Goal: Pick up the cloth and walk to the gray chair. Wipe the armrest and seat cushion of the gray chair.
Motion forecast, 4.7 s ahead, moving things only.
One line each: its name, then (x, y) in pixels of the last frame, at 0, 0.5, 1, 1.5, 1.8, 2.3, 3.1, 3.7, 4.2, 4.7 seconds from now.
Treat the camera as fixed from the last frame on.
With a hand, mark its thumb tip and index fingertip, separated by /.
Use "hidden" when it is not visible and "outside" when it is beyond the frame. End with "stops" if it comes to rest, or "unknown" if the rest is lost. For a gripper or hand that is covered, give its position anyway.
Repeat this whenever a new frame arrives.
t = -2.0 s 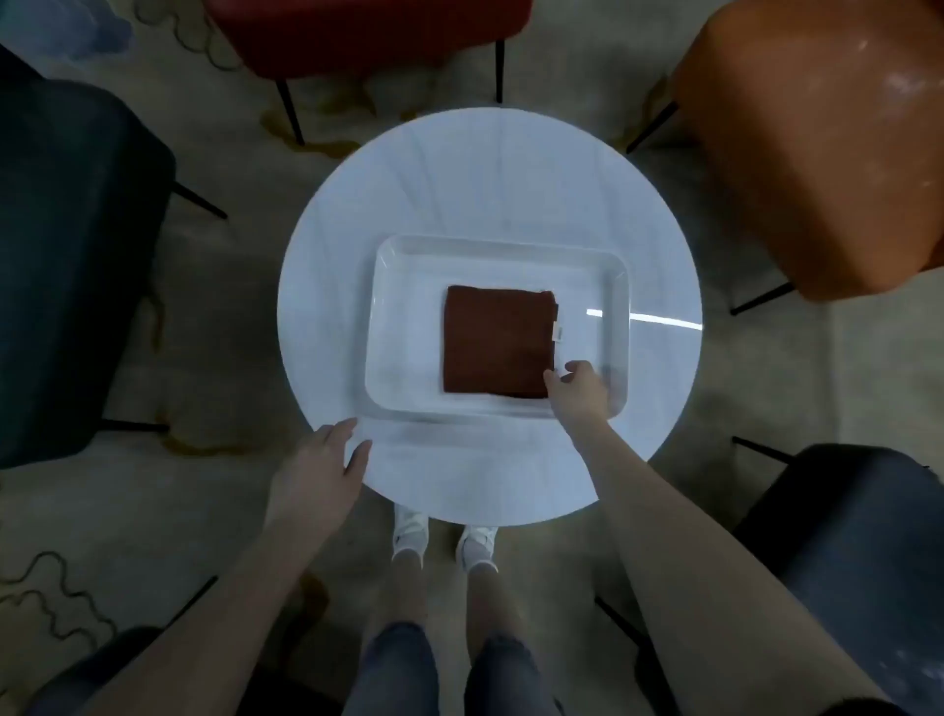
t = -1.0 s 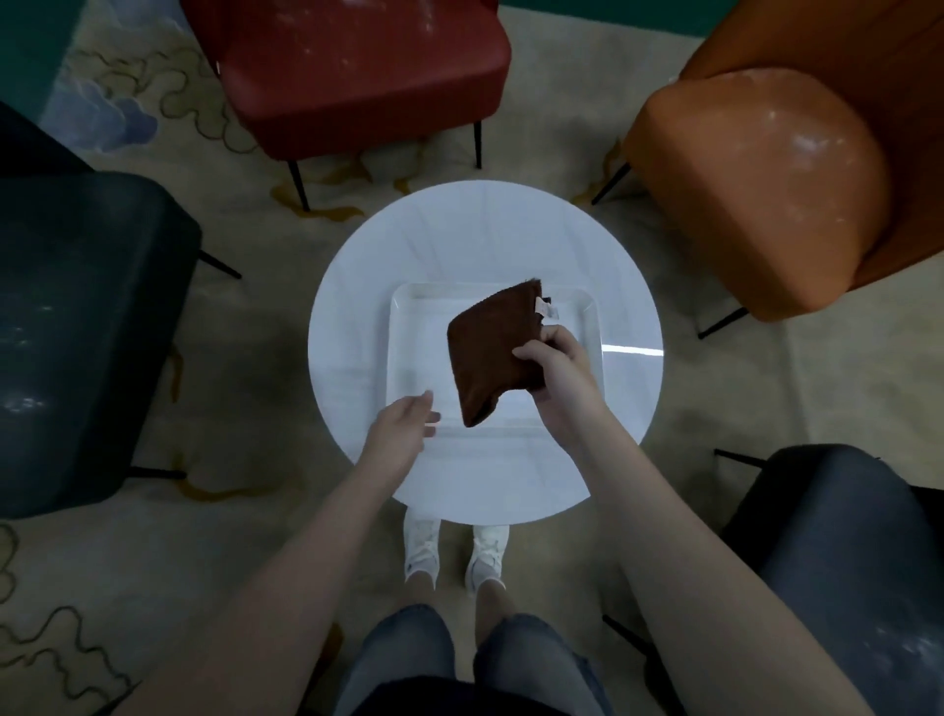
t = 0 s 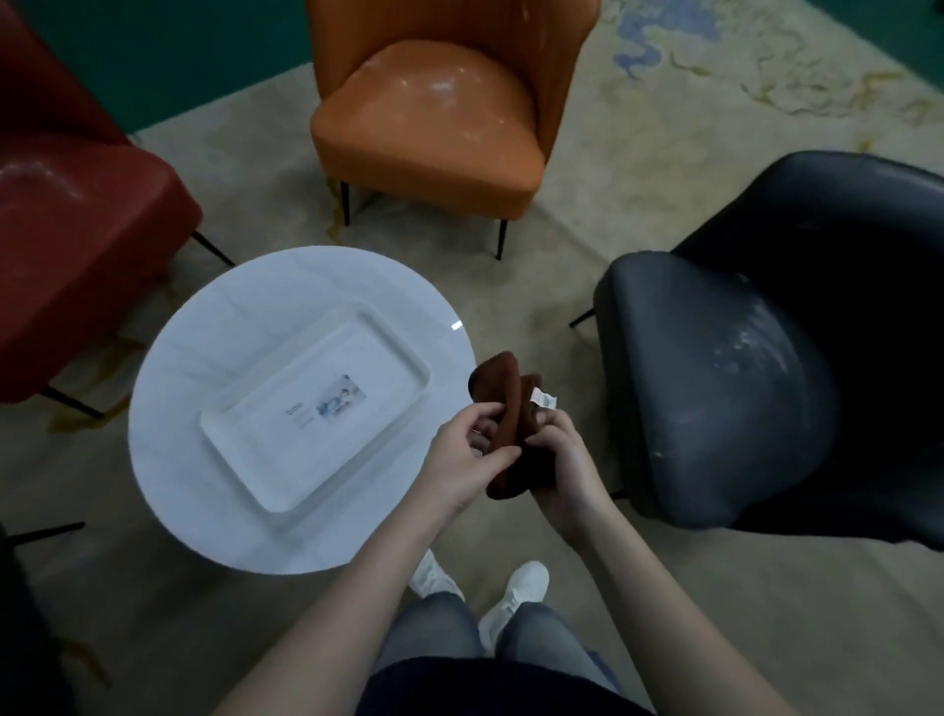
brown cloth with white tag: (512, 421) (726, 520) (913, 606) outside outside outside outside outside outside outside
left hand: (520, 450)/(510, 410) (693, 489)/(683, 504) (924, 545)/(897, 536) outside (888, 506)/(871, 499) (898, 511)/(883, 479) outside outside outside/(943, 506) outside
right hand: (521, 441)/(523, 424) (744, 526)/(762, 526) outside/(901, 557) outside outside outside outside outside outside outside

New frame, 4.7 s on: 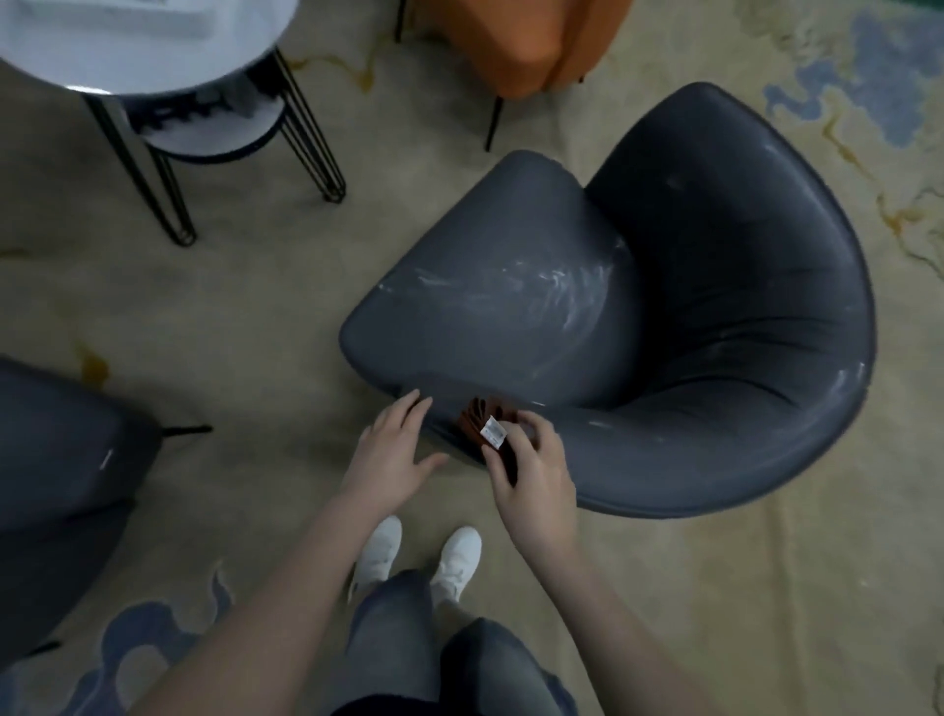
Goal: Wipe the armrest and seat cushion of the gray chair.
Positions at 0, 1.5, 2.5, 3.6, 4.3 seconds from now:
brown cloth with white tag: (491, 434) (507, 464) (530, 433) (478, 385) (467, 379)
left hand: (445, 449)/(424, 391) (437, 426)/(432, 397) (477, 416)/(405, 400) (472, 418)/(406, 418) (460, 406)/(408, 425)
right hand: (488, 446)/(495, 425) (504, 459)/(512, 462) (534, 440)/(537, 427) (478, 377)/(472, 367) (465, 371)/(448, 360)

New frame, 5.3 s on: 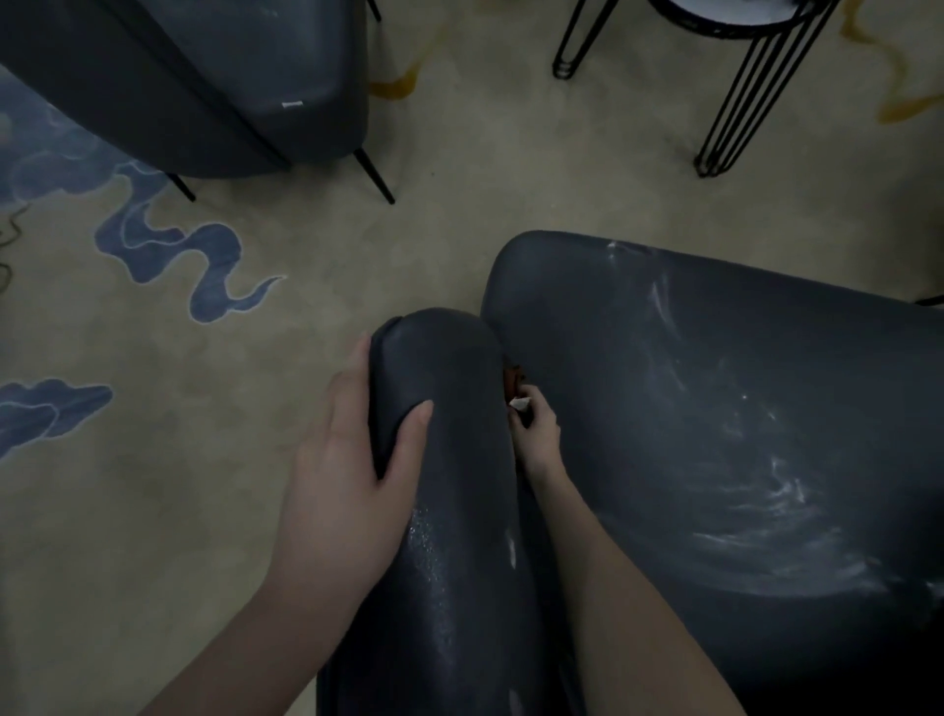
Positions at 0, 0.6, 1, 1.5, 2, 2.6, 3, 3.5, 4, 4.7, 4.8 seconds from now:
brown cloth with white tag: (513, 387) (534, 460) (530, 571) (462, 594) (539, 572) (533, 505) (537, 544) (551, 572) (583, 695) (424, 685) (390, 697)
left hand: (424, 405)/(368, 320) (421, 397)/(368, 325) (395, 551)/(332, 457) (366, 651)/(324, 554) (422, 703)/(318, 604) (429, 693)/(323, 596) (433, 701)/(327, 596) (425, 681)/(320, 598) outside/(316, 635) outside outside
right hand: (509, 412)/(509, 397) (536, 478)/(527, 461) (537, 531)/(525, 505) (468, 606)/(482, 568) (537, 561)/(541, 537) (515, 527)/(516, 518) (511, 555)/(512, 547) (523, 571)/(521, 574) (579, 665)/(569, 647) (419, 688)/(424, 637) (374, 710)/(386, 646)

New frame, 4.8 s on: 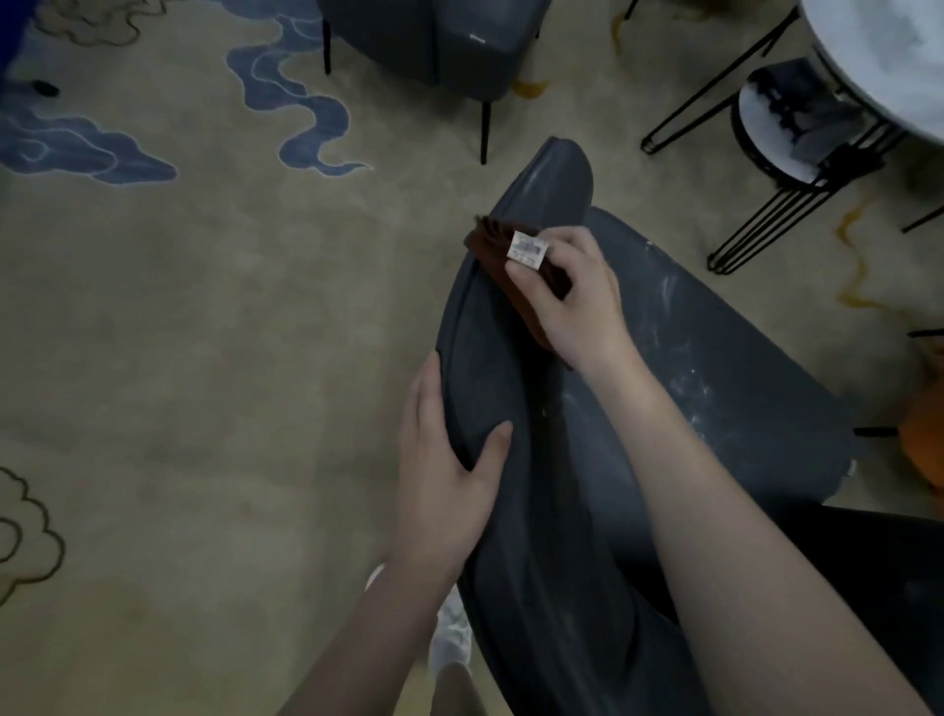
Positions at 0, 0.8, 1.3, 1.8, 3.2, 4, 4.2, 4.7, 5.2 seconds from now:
brown cloth with white tag: (510, 276) (498, 385) (568, 404) (541, 416) (565, 443) (585, 515) (564, 450) (473, 347) (455, 463)
left hand: (504, 416)/(434, 349) (514, 457)/(434, 397) (514, 453)/(433, 403) (523, 461)/(444, 406) (520, 459)/(444, 406) (507, 589)/(440, 536) (499, 587)/(446, 536) (500, 588)/(444, 535) (506, 586)/(440, 542)
right hand: (514, 262)/(518, 254) (510, 383)/(505, 373) (572, 401)/(574, 380) (533, 416)/(537, 410) (563, 447)/(553, 433) (587, 512)/(580, 499) (567, 442)/(562, 420) (475, 347)/(471, 329) (459, 467)/(447, 442)

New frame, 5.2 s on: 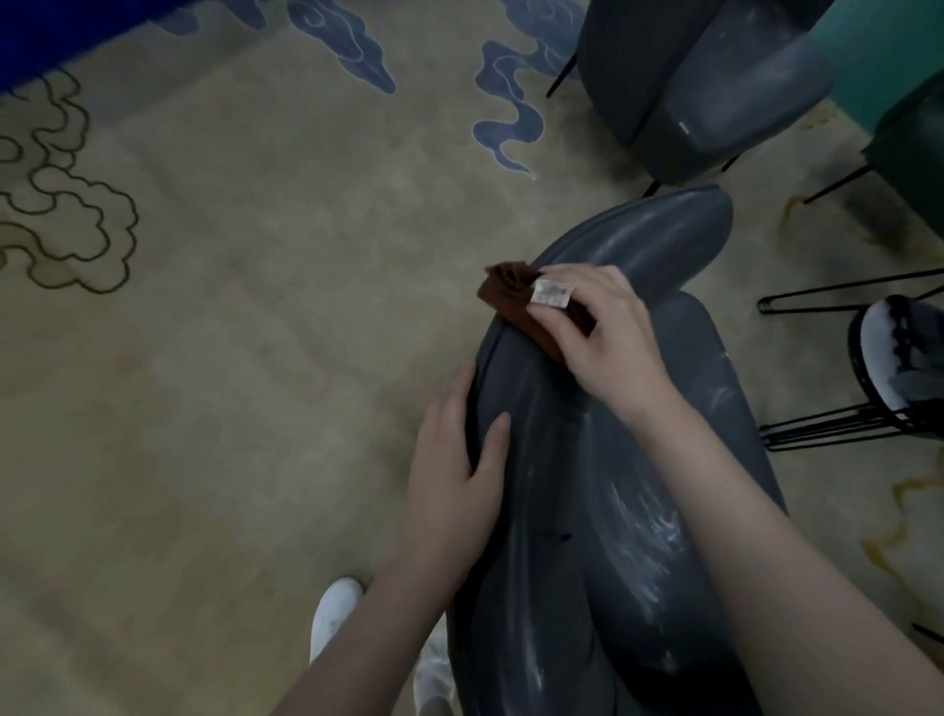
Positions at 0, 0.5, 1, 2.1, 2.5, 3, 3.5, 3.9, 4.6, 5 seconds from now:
brown cloth with white tag: (525, 304) (497, 354) (505, 377) (481, 469) (495, 513) (523, 574) (501, 582) (596, 613) (583, 509) (530, 471)
left hand: (502, 412)/(472, 357) (464, 456)/(473, 413) (459, 456)/(465, 413) (452, 506)/(455, 452) (449, 552)/(454, 501) (455, 588)/(454, 536) (454, 598)/(455, 557) (462, 569)/(457, 513) (445, 530)/(457, 495) (433, 528)/(449, 490)
right hand: (529, 302)/(527, 290) (510, 356)/(507, 346) (515, 381)/(509, 370) (490, 474)/(488, 444) (504, 523)/(497, 490) (520, 568)/(513, 551) (508, 567)/(498, 548) (607, 586)/(593, 559) (583, 495)/(587, 485) (523, 483)/(523, 478)

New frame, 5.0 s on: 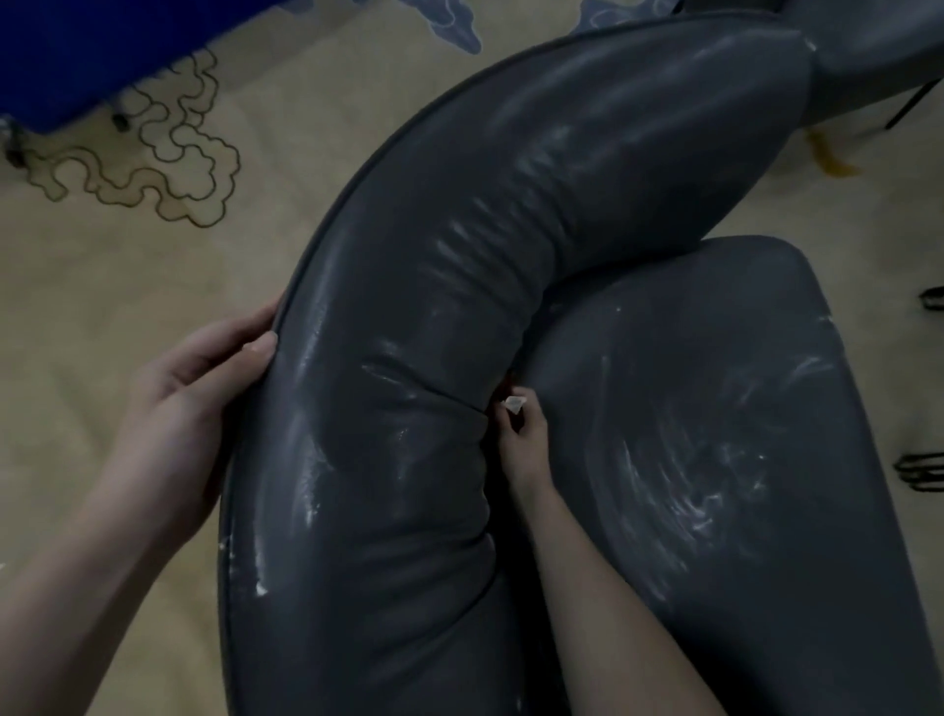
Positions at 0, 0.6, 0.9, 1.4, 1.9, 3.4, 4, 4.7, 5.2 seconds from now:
brown cloth with white tag: (506, 396) (501, 417) (509, 403) (521, 385) (375, 320) (199, 592) (199, 559) (262, 528) (352, 594)
left hand: (271, 343)/(296, 303) (273, 351)/(290, 306) (273, 346)/(295, 303) (278, 337)/(286, 293) (265, 349)/(288, 302) (320, 682)/(271, 554) (308, 711)/(260, 545) outside/(255, 567) (257, 675)/(241, 575)
right hand: (496, 409)/(496, 402) (481, 428)/(484, 416) (493, 398)/(498, 401) (522, 365)/(520, 360) (385, 345)/(389, 319) (215, 574)/(206, 578) (175, 547)/(197, 520) (272, 507)/(262, 509) (357, 576)/(349, 562)

